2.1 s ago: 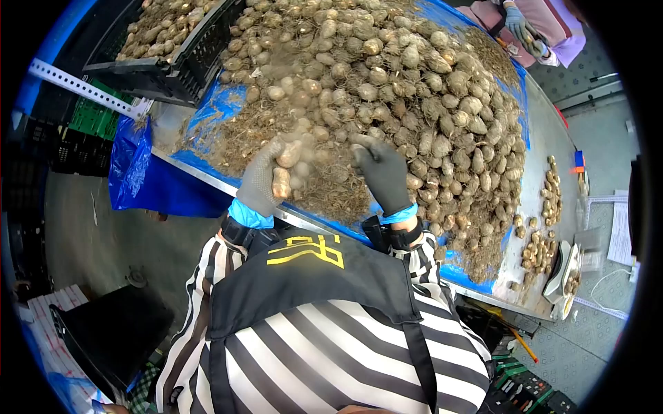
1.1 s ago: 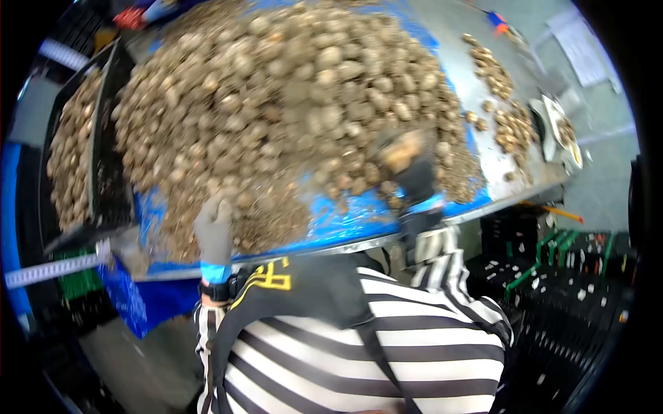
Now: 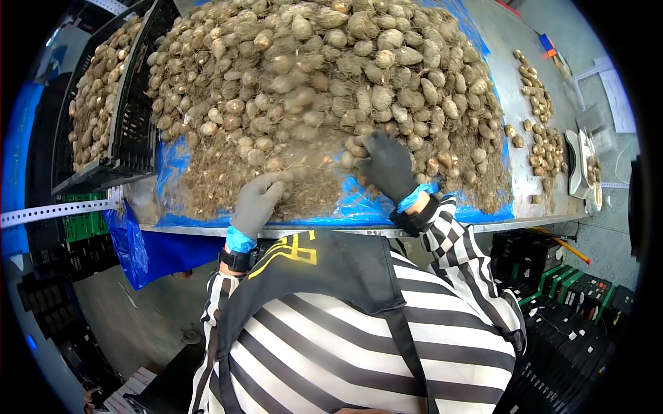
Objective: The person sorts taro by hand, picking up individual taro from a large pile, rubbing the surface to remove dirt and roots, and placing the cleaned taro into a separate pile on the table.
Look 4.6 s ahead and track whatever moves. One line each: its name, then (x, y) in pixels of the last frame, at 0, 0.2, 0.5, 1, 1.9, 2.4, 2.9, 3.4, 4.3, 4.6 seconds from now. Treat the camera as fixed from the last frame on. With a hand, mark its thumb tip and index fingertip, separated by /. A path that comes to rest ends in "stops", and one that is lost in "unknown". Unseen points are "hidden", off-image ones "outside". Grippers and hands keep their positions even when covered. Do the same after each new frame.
small taro with a pale tip: (356, 147) (353, 146) (290, 159) (275, 170) (260, 167) (274, 177) (258, 168) (261, 166) (257, 171) (248, 169)
left hand: (281, 185)/(289, 177) (284, 183)/(293, 175) (294, 173)/(299, 159) (283, 183)/(274, 156) (269, 186)/(257, 151) (266, 187)/(269, 168) (242, 178)/(261, 156) (248, 176)/(260, 155) (254, 175)/(263, 163) (252, 174)/(253, 149)
right hand: (363, 161)/(361, 144) (355, 158)/(357, 139) (304, 182)/(300, 157) (287, 164)/(287, 158) (289, 160)/(287, 159) (287, 165)/(296, 163) (274, 172)/(273, 163) (270, 181)/(273, 162) (273, 193)/(274, 186) (288, 184)/(290, 179)

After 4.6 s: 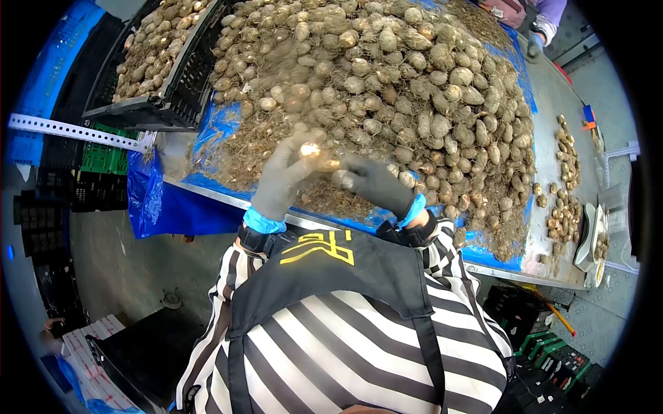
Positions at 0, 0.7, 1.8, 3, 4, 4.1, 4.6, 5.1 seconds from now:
small taro with a pale tip: (310, 152) (314, 158) (319, 153) (319, 177) (472, 152) (542, 161) hidden hidden
small taro with a pale tip: (393, 170) (393, 170) (393, 170) (393, 170) (393, 170) (393, 170) (393, 173) (360, 167)
left hand: (314, 158)/(319, 135) (315, 169)/(319, 144) (314, 163)/(317, 138) (307, 153)/(313, 149) (321, 165)/(324, 174) (316, 168)/(321, 177) (325, 180)/(334, 174) (334, 189)/(343, 157)
right hand: (340, 179)/(339, 175) (329, 164)/(331, 152) (337, 158)/(331, 136) (319, 193)/(322, 150) (470, 168)/(459, 170) (552, 177)/(541, 155) (390, 179)/(393, 165) (374, 165)/(355, 155)

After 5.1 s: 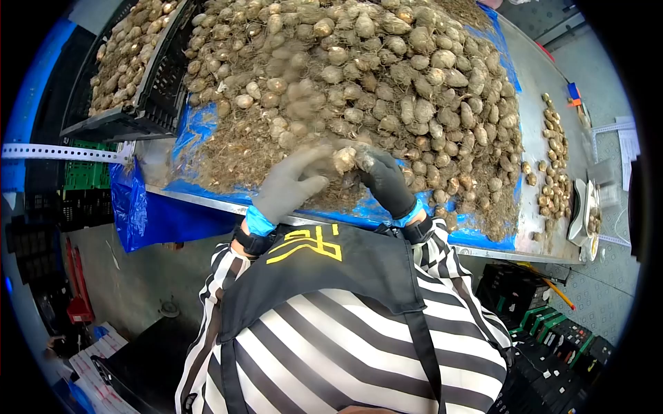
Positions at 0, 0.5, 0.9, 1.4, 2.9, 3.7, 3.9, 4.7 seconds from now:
small taro with a pale tip: (344, 159) (317, 159) (314, 152) (302, 149) (305, 155) (303, 153) (310, 164) (306, 159)
left hand: (319, 184)/(325, 150) (308, 163)/(309, 136) (310, 157)/(314, 136) (303, 155)/(303, 137) (312, 162)/(303, 140) (304, 161)/(300, 137) (311, 170)/(313, 148) (307, 161)/(305, 142)
right hand: (359, 156)/(338, 147) (335, 161)/(324, 146) (331, 162)/(326, 141) (334, 158)/(328, 148) (320, 157)/(318, 154) (325, 157)/(319, 143) (324, 155)/(323, 153) (322, 162)/(321, 154)

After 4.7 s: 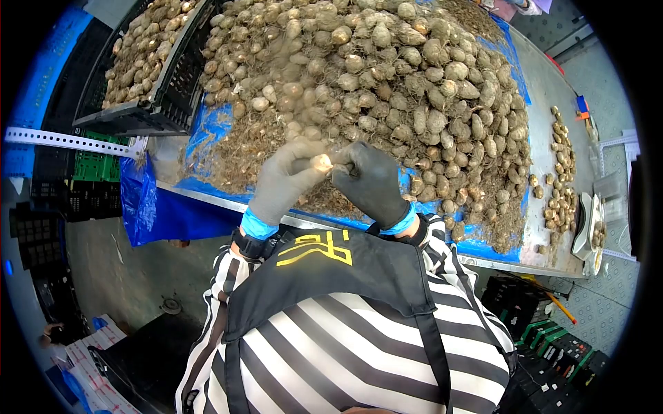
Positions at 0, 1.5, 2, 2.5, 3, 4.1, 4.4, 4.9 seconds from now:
small taro with a pale tip: (321, 164) (324, 168) (316, 157) (309, 156) (302, 153) (316, 157) (312, 159) (288, 163)
left hand: (322, 165)/(320, 147) (322, 180)/(320, 137) (306, 162)/(314, 138) (304, 157)/(311, 141) (301, 154)/(306, 137) (306, 154)/(314, 136) (298, 157)/(311, 143) (270, 162)/(295, 144)
right hand: (337, 167)/(336, 160) (353, 154)/(345, 138) (340, 155)/(335, 148) (343, 160)/(342, 151) (330, 184)/(329, 170) (328, 168)/(324, 145) (333, 159)/(324, 147) (333, 197)/(325, 195)

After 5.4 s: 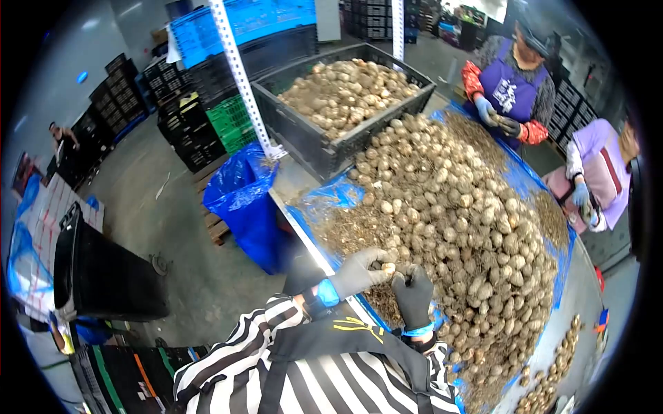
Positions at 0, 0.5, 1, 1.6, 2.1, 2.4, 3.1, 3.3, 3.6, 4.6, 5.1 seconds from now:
small taro with a pale tip: (387, 269) (391, 257) (399, 229) (391, 236) (393, 237) (394, 238) hidden hidden hidden hidden hidden
small round taro: hidden hidden hidden hidden hidden hidden (427, 301) (418, 271) (397, 251) (372, 229) hidden
brown hairy taro: hidden hidden hidden hidden hidden hidden hidden hidden hidden (416, 271) (403, 252)
left hand: (390, 272)/(392, 258) (383, 250)/(397, 252) (378, 232)/(376, 236) (391, 238)/(407, 232) (395, 236)/(396, 247) (393, 230)/(397, 242) (387, 248)/(398, 251) (387, 259)/(403, 260) (393, 250)/(401, 253) (375, 221)/(381, 223) (380, 234)/(389, 234)
right hand: (396, 276)/(398, 272) (388, 268)/(402, 241) (399, 231)/(403, 218) (402, 243)/(401, 233) (388, 250)/(400, 237) (425, 282)/(429, 287) (424, 302)/(435, 298) (414, 276)/(421, 266) (397, 259)/(405, 245) (425, 272)/(433, 269) (400, 254)/(406, 252)

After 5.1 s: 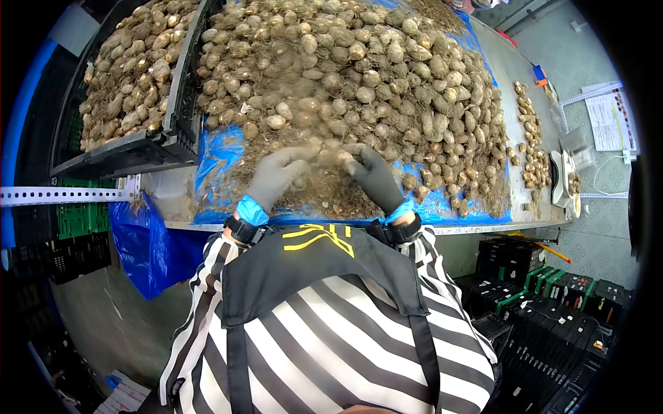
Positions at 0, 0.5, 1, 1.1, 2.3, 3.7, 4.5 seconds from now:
brown hairy taro: (345, 159) (323, 158) (320, 163) (322, 164) (321, 157) (325, 174) (324, 173)
left hand: (304, 163)/(310, 151) (318, 168)/(325, 140) (322, 176)/(322, 149) (324, 177)/(326, 151) (320, 177)/(325, 136) (324, 193)/(330, 144) (320, 192)/(329, 147)
right hand: (343, 163)/(343, 153) (345, 156)/(335, 146) (331, 161)/(329, 149) (336, 155)/(337, 149) (341, 161)/(339, 145) (343, 178)/(347, 174) (343, 175)/(339, 163)

